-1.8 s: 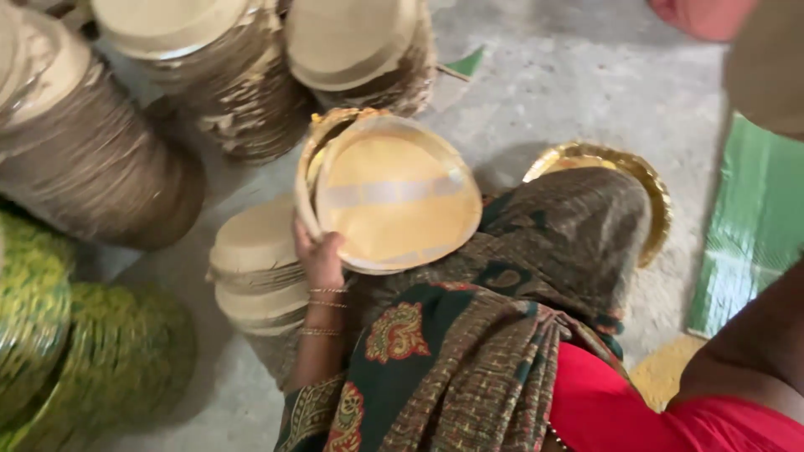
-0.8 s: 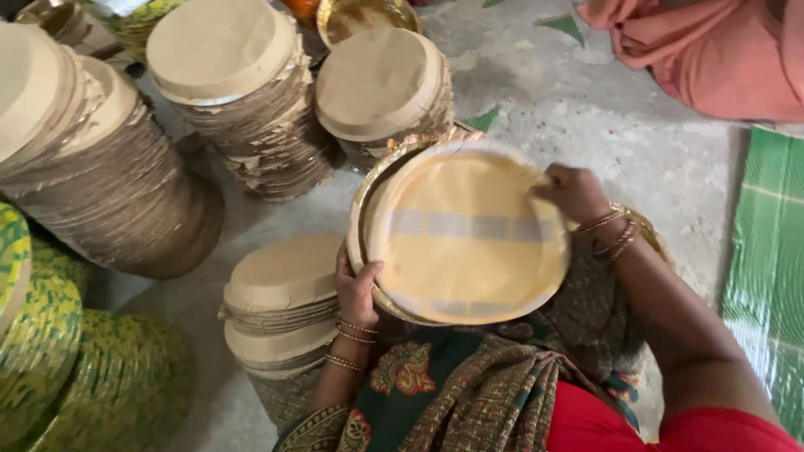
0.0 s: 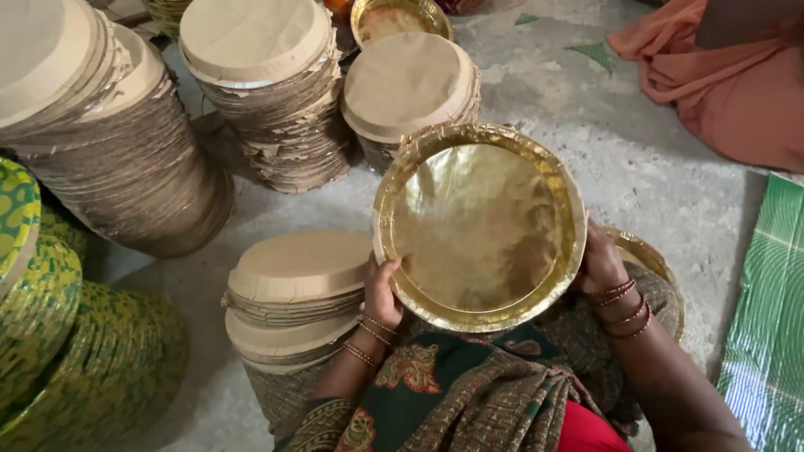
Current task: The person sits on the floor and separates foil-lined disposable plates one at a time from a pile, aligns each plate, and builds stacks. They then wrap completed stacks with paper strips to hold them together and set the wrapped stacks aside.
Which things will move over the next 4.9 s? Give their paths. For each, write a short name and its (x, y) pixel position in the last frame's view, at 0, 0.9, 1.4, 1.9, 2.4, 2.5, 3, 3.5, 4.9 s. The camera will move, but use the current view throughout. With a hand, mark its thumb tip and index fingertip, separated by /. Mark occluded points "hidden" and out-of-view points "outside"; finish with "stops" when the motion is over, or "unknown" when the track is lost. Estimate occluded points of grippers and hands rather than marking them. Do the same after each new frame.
bunch of gold foil plates: (479, 227) (548, 29) (534, 48) (520, 66) (507, 82) stops
pile of brown-backed foil plates: (299, 295) (299, 295) (272, 305) (244, 314) (243, 313) (243, 311) (246, 310) (248, 308) (289, 289)
small stack of gold foil plates: (647, 270) (647, 270) (647, 270) (647, 270) (647, 270) (647, 270) (647, 270) (647, 270) (606, 256)
left hand: (394, 261)/(387, 240) (413, 315)/(412, 286) (254, 310)/(237, 298) (270, 284)/(251, 267) (275, 280)/(240, 262) (275, 279)/(241, 261) (276, 279)/(239, 260) (278, 281)/(228, 262) (336, 274)/(334, 261)
right hand: (582, 211)/(551, 206) (599, 75)/(586, 78) (367, 251)/(355, 234) (307, 273)/(292, 267) (308, 282)/(292, 253) (309, 275)/(291, 254) (299, 284)/(288, 265) (310, 293)/(289, 272) (642, 291)/(660, 295)

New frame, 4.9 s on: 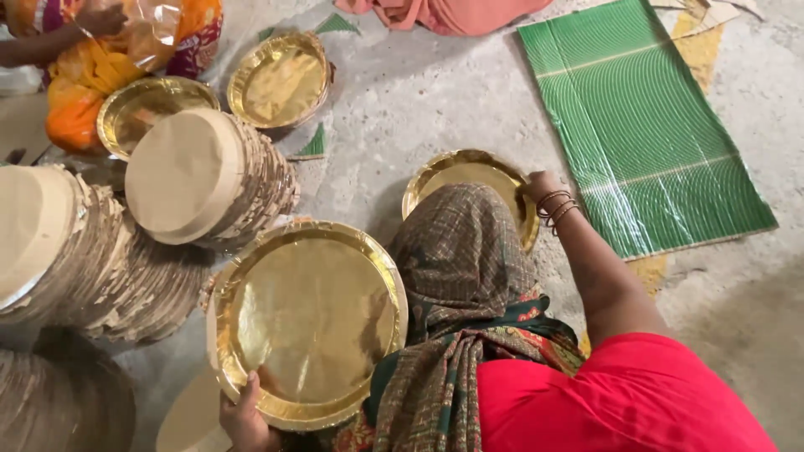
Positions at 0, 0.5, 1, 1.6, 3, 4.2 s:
small stack of gold foil plates: (471, 186) (477, 105) (427, 126) (428, 110) (415, 208) (415, 208)
bunch of gold foil plates: (308, 323) (315, 326) (320, 328) (318, 322) (319, 303) (319, 291)
left hand: (250, 375)/(241, 365) (252, 377)/(243, 368) (255, 381)/(244, 370) (252, 377)/(240, 365) (252, 333)/(258, 289) (277, 326)/(250, 291)
right hand: (517, 193)/(531, 186) (535, 133)/(536, 126) (488, 139)/(484, 138) (495, 124)/(498, 112) (299, 361)/(298, 348) (321, 349)/(310, 344)

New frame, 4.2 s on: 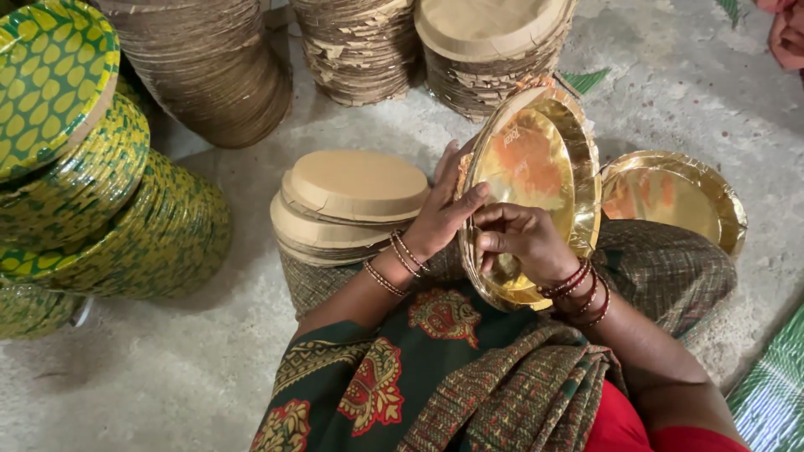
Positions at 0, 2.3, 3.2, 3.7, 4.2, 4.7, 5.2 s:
bunch of gold foil plates: (530, 195) (177, 192) (200, 197) (248, 186) (407, 159) (502, 165) (744, 6)
left hand: (483, 189)/(474, 144) (179, 260)/(151, 249) (200, 269)/(192, 252) (231, 240)/(206, 219) (332, 180)/(328, 162) (420, 186)/(408, 164) (433, 247)/(435, 219)
right hand: (485, 237)/(476, 225) (511, 180)/(503, 155) (399, 160)/(379, 128) (611, 59)/(617, 46) (519, 141)/(520, 116) (575, 184)/(570, 179) (775, 74)/(778, 70)

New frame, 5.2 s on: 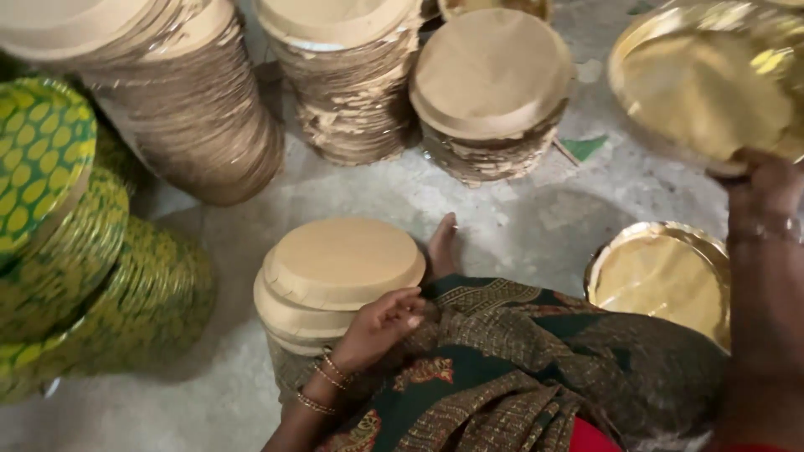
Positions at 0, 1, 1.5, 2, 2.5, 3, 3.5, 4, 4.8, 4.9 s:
pile of brown-backed foil plates: (339, 279) (307, 270) (324, 226) (327, 218) (327, 216) (334, 216) (330, 215) (332, 258) (293, 272) (293, 272)
bunch of gold foil plates: (714, 85) (635, 78) (598, 74) stops
bunch of gold foil plates: hidden hidden hidden hidden hidden hidden hidden (385, 186) (471, 263) (459, 266)
left hand: (415, 321)/(418, 289) (277, 261)/(262, 245) (303, 198)/(291, 179) (311, 192)/(300, 170) (306, 192)/(293, 169) (311, 193)/(300, 172) (308, 194)/(296, 171) (262, 250)/(262, 234) (392, 269)/(394, 255) (390, 269)/(393, 260)
right hand: (746, 145)/(749, 139) (344, 287)/(322, 252) (350, 225)/(342, 204) (350, 230)/(346, 192) (339, 224)/(336, 192) (360, 210)/(340, 193) (328, 243)/(331, 198) (430, 173)/(427, 130) (589, 272)/(590, 231) (657, 266)/(656, 239)

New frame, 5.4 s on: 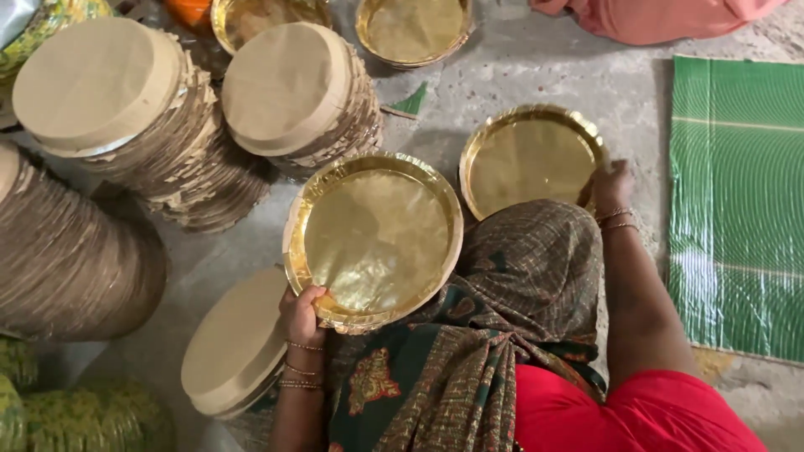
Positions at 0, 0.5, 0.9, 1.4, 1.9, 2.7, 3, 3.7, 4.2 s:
pile of brown-backed foil plates: (239, 343) (239, 343) (239, 343) (239, 343) (239, 343) (239, 343) (239, 343) (239, 343) (249, 313)
small stack of gold foil plates: (533, 163) (498, 148) (487, 219) hidden hidden hidden hidden hidden hidden
bunch of gold foil plates: (373, 241) (387, 177) (450, 143) (456, 173) (459, 173) (452, 174) (464, 154) (447, 115) (447, 115)
left hand: (318, 288)/(312, 279) (333, 228)/(324, 217) (399, 176)/(392, 168) (399, 189)/(389, 185) (402, 200)/(386, 181) (407, 199)/(399, 195) (404, 177)/(397, 169) (328, 312)/(323, 296) (180, 373)/(186, 368)
right hand: (596, 168)/(609, 169) (540, 158)/(537, 157) (538, 148)/(530, 157) (525, 171)/(526, 160) (434, 208)/(429, 172) (494, 155)/(490, 123) (520, 159)/(532, 159) (550, 123)/(553, 128) (416, 190)/(407, 175)

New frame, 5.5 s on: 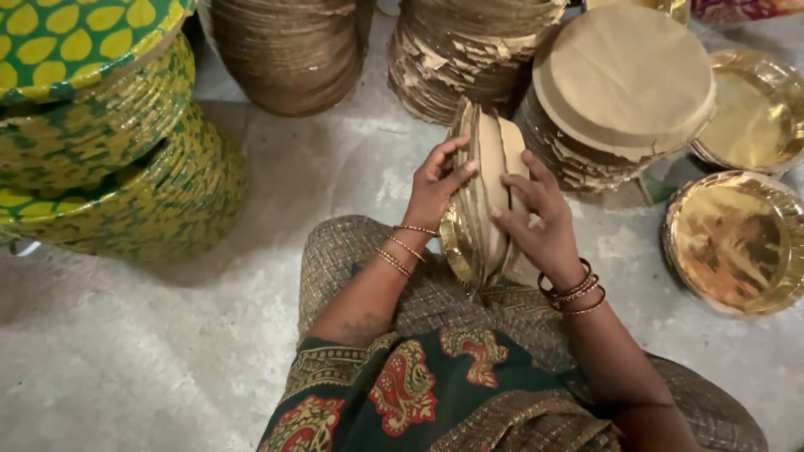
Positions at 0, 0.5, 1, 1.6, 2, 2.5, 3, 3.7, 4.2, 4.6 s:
pile of brown-backed foil plates: (485, 195) (476, 199) (466, 201) (471, 197) (514, 194) (496, 188) (516, 181) (519, 183) stops
left hand: (472, 166)/(468, 139) (465, 165)/(460, 139) (457, 163)/(452, 132) (440, 156)/(444, 143) (432, 159)/(436, 160) (421, 185)/(419, 178) (436, 179)/(435, 175) (459, 193)/(452, 184) (463, 200)/(456, 186) (462, 202)/(453, 188)
right hand: (496, 214)/(505, 179) (495, 212)/(500, 186) (474, 220)/(484, 194) (488, 216)/(500, 187) (591, 214)/(617, 187) (576, 217)/(579, 205) (484, 239)/(489, 221) (476, 218)/(473, 216) (473, 231)/(469, 224) (471, 232)/(471, 225)

